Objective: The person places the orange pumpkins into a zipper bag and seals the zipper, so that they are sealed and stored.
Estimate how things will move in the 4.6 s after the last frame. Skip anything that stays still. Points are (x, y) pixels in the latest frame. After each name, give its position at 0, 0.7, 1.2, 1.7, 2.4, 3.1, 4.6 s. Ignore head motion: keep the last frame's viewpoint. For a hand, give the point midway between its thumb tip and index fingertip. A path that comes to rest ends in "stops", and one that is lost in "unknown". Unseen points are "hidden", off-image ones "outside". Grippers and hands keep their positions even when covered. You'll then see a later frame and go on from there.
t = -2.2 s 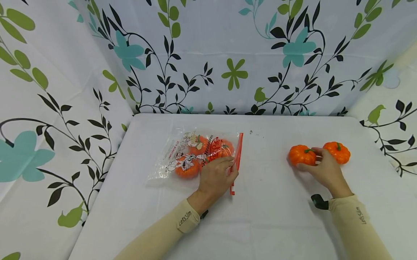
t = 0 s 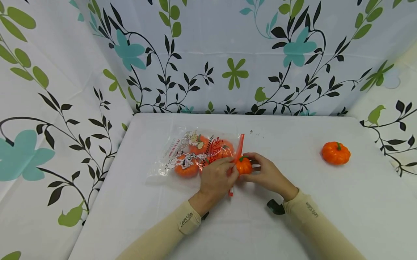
small orange pumpkin: (240, 167) (231, 168) (228, 169) hidden hidden hidden hidden
right hand: (237, 165) (228, 171) (233, 167) (231, 169) (226, 170) (252, 159) (330, 146)

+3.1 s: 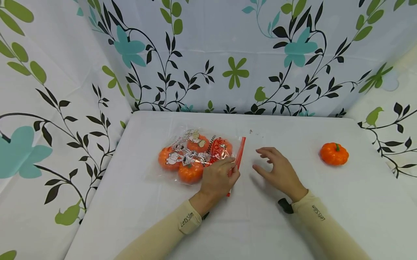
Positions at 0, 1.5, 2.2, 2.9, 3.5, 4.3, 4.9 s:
small orange pumpkin: (334, 154) (334, 154) (334, 152) (322, 150) (301, 148) (261, 159) (245, 162)
right hand: (251, 159) (329, 146) (332, 153) (319, 148) (298, 147) (258, 158) (241, 162)

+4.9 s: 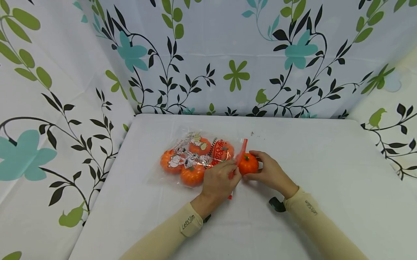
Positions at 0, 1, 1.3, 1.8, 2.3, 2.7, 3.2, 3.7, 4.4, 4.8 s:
small orange pumpkin: (246, 164) (235, 156) (235, 158) (233, 157) (227, 153) (224, 152) stops
left hand: (234, 167) (235, 168) (234, 168) (235, 169) (235, 168) (235, 169) (237, 168) (239, 176) (237, 172) (233, 187)
right hand: (243, 164) (237, 156) (242, 159) (239, 160) (236, 160) (233, 161) (236, 159) (247, 158) (245, 175) (241, 192)

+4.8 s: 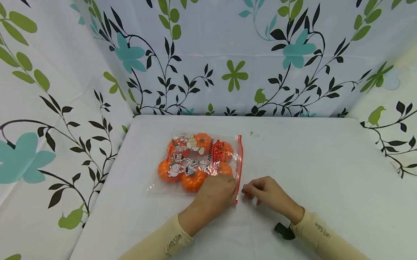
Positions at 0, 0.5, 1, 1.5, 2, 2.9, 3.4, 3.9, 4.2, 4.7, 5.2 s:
clear printed zipper bag with red seal: (198, 162) (198, 162) (198, 163) (198, 163) (199, 163) (200, 167) (202, 169) stops
small orange pumpkin: (221, 172) (221, 172) (221, 172) (221, 172) (221, 172) (223, 176) (226, 175) (227, 175) stops
small orange pumpkin: (222, 152) (222, 152) (222, 152) (222, 152) (222, 152) (225, 154) (228, 153) (229, 153) stops
left hand: (231, 187) (231, 202) (232, 203) (230, 199) (232, 201) (233, 201) (238, 201) (238, 204) (235, 203) (235, 206) (241, 206)
right hand: (240, 192) (232, 199) (233, 199) (234, 200) (234, 197) (236, 176) (239, 158) (241, 146) (243, 141) (242, 141) (248, 139)

